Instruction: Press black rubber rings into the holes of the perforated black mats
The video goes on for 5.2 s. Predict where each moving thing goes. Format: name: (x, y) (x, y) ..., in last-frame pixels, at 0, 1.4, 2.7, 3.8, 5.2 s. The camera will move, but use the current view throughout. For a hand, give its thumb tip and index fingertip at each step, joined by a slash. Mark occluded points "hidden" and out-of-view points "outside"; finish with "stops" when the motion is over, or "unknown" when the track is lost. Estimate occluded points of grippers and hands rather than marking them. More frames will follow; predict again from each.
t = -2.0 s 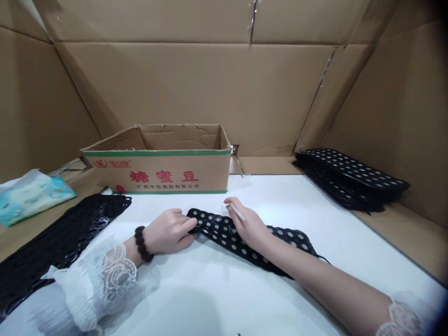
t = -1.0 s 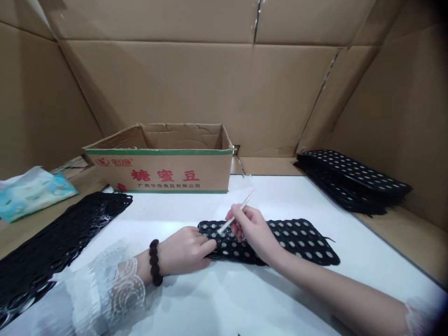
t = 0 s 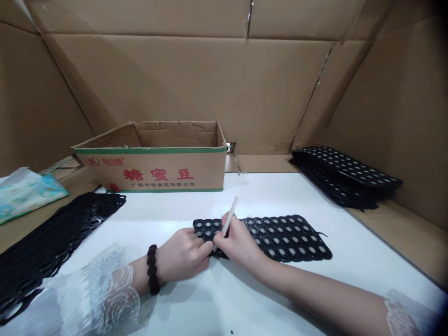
white pen-shaped tool: (228, 219) (227, 214) (228, 216) (228, 211) (228, 208)
left hand: (206, 251)/(202, 257) (206, 243)/(204, 243) (207, 244)/(203, 247) (200, 231)/(210, 230) (201, 229)/(204, 235)
right hand: (222, 233)/(224, 227) (221, 224)/(223, 219) (222, 227)/(225, 221) (222, 217)/(223, 215) (222, 218)/(224, 215)

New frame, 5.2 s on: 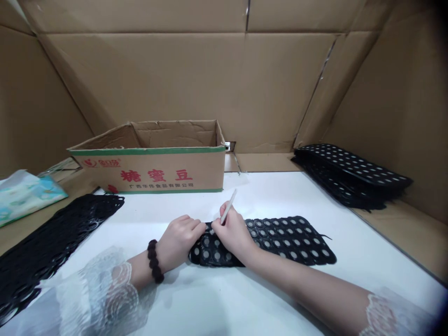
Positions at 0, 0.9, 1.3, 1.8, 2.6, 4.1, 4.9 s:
perforated black mat: (264, 240) (258, 256) (257, 252) (256, 254) (247, 251) (244, 257) (243, 257)
white pen-shaped tool: (227, 210) (232, 228) (235, 221) (234, 225) (230, 226) (235, 228) (235, 222)
left hand: (199, 232)/(201, 238) (193, 221)/(202, 220) (198, 227)/(202, 228) (204, 227)/(203, 233) (201, 216)/(197, 223) (205, 229)/(205, 235) (204, 228)/(204, 230)
right hand: (220, 221)/(222, 217) (220, 231)/(219, 230) (224, 219)/(224, 230) (222, 224)/(223, 234) (217, 218)/(223, 227) (223, 226)/(229, 238) (225, 223)/(230, 236)

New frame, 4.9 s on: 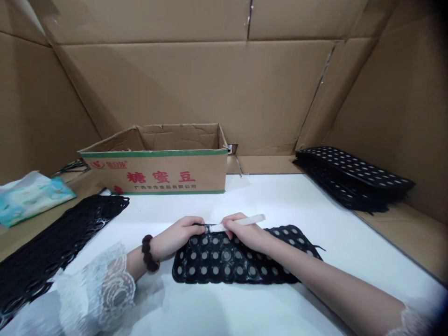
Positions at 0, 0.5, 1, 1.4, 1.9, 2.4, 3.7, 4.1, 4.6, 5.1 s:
perforated black mat: (245, 257) (248, 255) (245, 255) (258, 247) (247, 251) (246, 250) (250, 233) (243, 240) (247, 236) (247, 234)
white pen-shaped tool: (238, 222) (238, 219) (238, 221) (232, 249) (240, 226) (240, 223) (229, 226) (233, 227) (231, 239) (232, 241)
left hand: (207, 228)/(207, 229) (207, 228)/(209, 228) (206, 227)/(207, 229) (209, 231)/(205, 240) (207, 218)/(205, 226) (207, 219)/(205, 229) (207, 226)/(206, 226) (203, 237)/(209, 230) (199, 240)/(200, 239) (202, 236)/(200, 239)
right hand: (227, 223)/(233, 236) (228, 220)/(233, 235) (227, 222)/(232, 235) (218, 229)/(221, 239) (223, 216)/(229, 230) (227, 223)/(232, 236) (218, 217)/(222, 230) (219, 223)/(226, 241) (215, 232)/(222, 250) (215, 233)/(224, 250)

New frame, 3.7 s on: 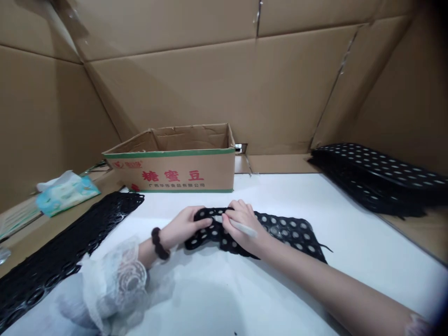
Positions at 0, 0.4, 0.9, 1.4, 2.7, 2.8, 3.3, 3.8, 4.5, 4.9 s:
perforated black mat: (258, 232) (250, 239) (254, 235) (254, 233) (241, 225) (244, 222) (244, 222) (248, 221) stops
white pen-shaped tool: (237, 225) (240, 225) (238, 237) (239, 240) (248, 209) (227, 214) (234, 222) (228, 228) (233, 221) (225, 228)
left hand: (214, 223)/(213, 223) (210, 233)/(216, 227) (207, 236)/(207, 236) (209, 233)/(208, 236) (208, 236)/(218, 213) (208, 234)/(217, 215) (207, 237)/(217, 220) (209, 234)/(212, 223) (207, 233)/(212, 226) (207, 232)/(205, 222)
right hand: (225, 215)/(229, 228) (226, 221)/(233, 239) (222, 229)/(228, 247) (222, 231)/(230, 247) (229, 207)/(230, 210) (222, 216)/(223, 218) (221, 226)/(227, 225) (219, 231)/(221, 231) (221, 224)/(226, 224) (216, 230)/(219, 230)

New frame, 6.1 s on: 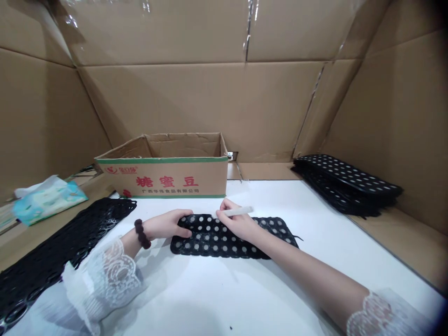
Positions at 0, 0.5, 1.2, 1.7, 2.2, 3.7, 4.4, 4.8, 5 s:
perforated black mat: (232, 238) (234, 240) (236, 239) (234, 240) (234, 241) (235, 233) (238, 233) (237, 234) (241, 235)
white pen-shaped tool: (233, 212) (232, 214) (238, 212) (237, 215) (234, 218) (235, 224) (237, 223) (231, 236) (228, 236)
left hand: (193, 232)/(195, 226) (193, 227)/(207, 219) (200, 226)/(210, 224) (209, 220)/(206, 222) (209, 219)/(209, 221) (206, 222)/(203, 225) (210, 222)/(209, 225) stops
right hand: (220, 211)/(224, 216) (220, 214)/(227, 223) (224, 210)/(227, 220) (222, 212)/(227, 223) (220, 215)/(228, 224) (218, 219)/(225, 231) (219, 219)/(227, 233) (214, 225)/(219, 230) (214, 221)/(218, 226)

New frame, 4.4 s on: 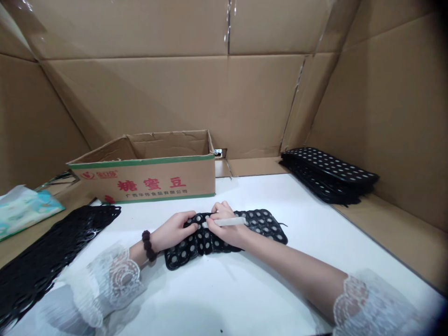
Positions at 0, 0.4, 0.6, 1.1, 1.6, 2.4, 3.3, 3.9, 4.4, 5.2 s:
perforated black mat: (227, 232) (227, 233) (230, 234) (225, 236) (225, 235) (225, 234) (219, 236) (222, 235) (216, 237) (228, 228)
white pen-shaped tool: (225, 222) (220, 236) (217, 236) (226, 224) (224, 233) (218, 236) (224, 227) (216, 237) (227, 217) (236, 202)
left hand: (198, 223)/(198, 227) (197, 225)/(195, 229) (197, 223)/(196, 229) (198, 235)/(193, 234) (195, 237)/(190, 238) (197, 237)/(196, 241) (194, 239)/(195, 242) (196, 238)/(194, 243) (189, 233)/(185, 217) (204, 238)/(205, 241)
right hand: (207, 219)/(216, 233) (202, 226)/(208, 231) (203, 222)/(207, 226) (207, 221)/(217, 234) (206, 230)/(215, 240) (204, 229)/(211, 235) (204, 228)/(208, 243) (200, 233)/(209, 241) (208, 220)/(215, 230) (221, 207)/(224, 208)

